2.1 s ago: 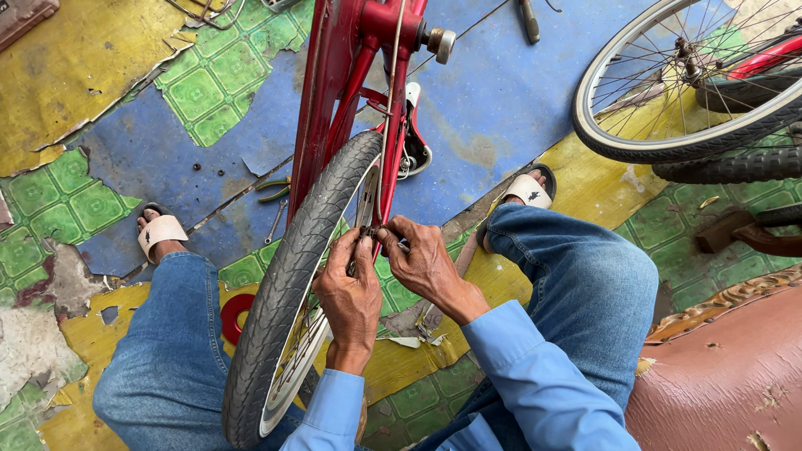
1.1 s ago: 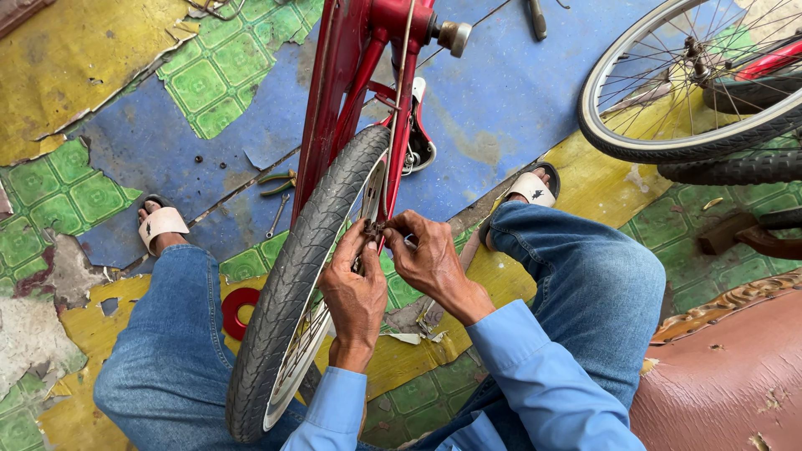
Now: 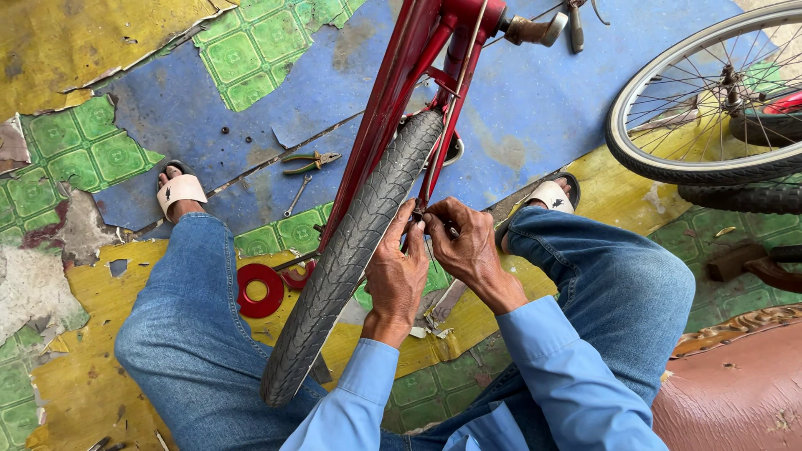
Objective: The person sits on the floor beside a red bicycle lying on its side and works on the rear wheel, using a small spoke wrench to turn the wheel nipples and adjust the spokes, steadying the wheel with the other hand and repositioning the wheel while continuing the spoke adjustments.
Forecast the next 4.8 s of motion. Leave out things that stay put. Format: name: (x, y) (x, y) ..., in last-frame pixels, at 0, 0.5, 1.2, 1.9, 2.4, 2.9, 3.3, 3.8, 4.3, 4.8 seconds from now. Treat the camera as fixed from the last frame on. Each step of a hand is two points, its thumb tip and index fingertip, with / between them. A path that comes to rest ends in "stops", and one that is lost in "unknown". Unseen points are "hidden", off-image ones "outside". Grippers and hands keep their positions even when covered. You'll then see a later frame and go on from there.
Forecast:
left hand: (421, 224)/(411, 202) (422, 223)/(412, 200) (420, 223)/(411, 200) (419, 224)/(411, 201) (418, 225)/(411, 200) (418, 225)/(411, 201) (419, 224)/(411, 199) (416, 225)/(409, 199) (409, 234)/(394, 197) (462, 299)/(454, 303)
right hand: (428, 216)/(431, 213) (428, 214)/(432, 212) (431, 215)/(434, 211) (427, 216)/(432, 213) (431, 211)/(433, 211) (429, 214)/(432, 212) (428, 217)/(430, 211) (426, 209)/(426, 208) (495, 180)/(474, 206) (493, 201)/(474, 220)

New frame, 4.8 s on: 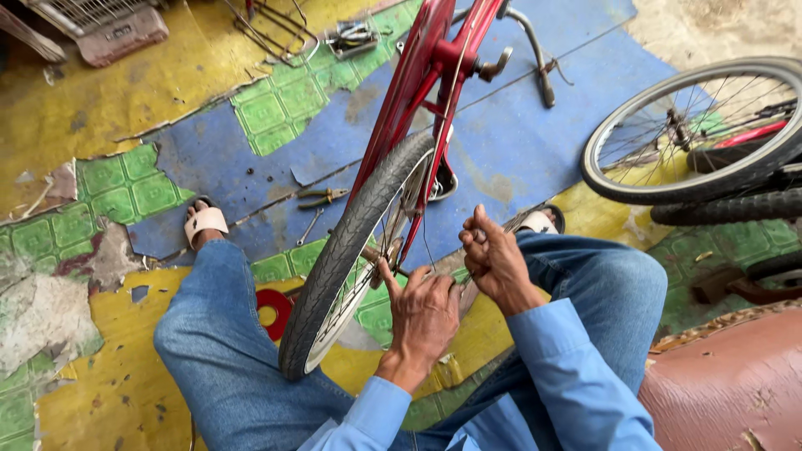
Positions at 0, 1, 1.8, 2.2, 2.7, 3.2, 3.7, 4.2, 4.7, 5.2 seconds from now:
green-handled screwdriver: (466, 272) (495, 248) (492, 247) (493, 244) (494, 242) (490, 238) (492, 235) (490, 240) stops
left hand: (459, 286)/(451, 291) (423, 228)/(405, 215) (412, 221)/(406, 212) (411, 222)/(405, 213) (413, 219)/(411, 211) stops
right hand: (480, 200)/(466, 219) (459, 232)/(465, 227) (457, 234)/(465, 230) (458, 232)/(466, 229) (459, 230)/(467, 229) (457, 229)/(463, 226) (448, 230)/(462, 224) stops

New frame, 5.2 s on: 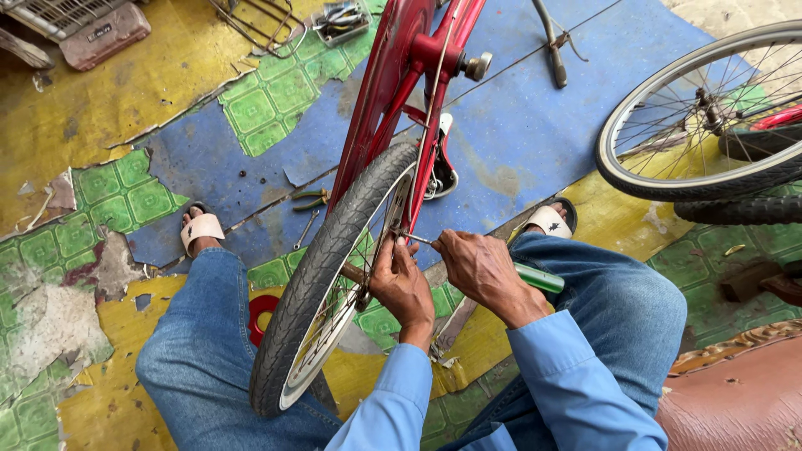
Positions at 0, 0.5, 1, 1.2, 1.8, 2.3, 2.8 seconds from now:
red bicycle: (390, 167) (391, 165) (390, 167) (387, 169) (395, 169) (406, 169) (397, 168)
green-handled screwdriver: (484, 261) (484, 261) (484, 258) (488, 257) (452, 253) (455, 251) (475, 260)
left hand: (401, 239)/(398, 225) (402, 241)/(398, 226) (406, 242)/(400, 229) (410, 258)/(379, 238) (417, 249)/(406, 230) (423, 248)/(423, 247) (417, 255)/(391, 230)
right hand: (434, 245)/(452, 249) (432, 246)/(445, 240) (431, 242)/(449, 247) (437, 239)/(449, 241) (417, 224)/(415, 217) (420, 231)/(425, 230) (433, 238)/(438, 235)

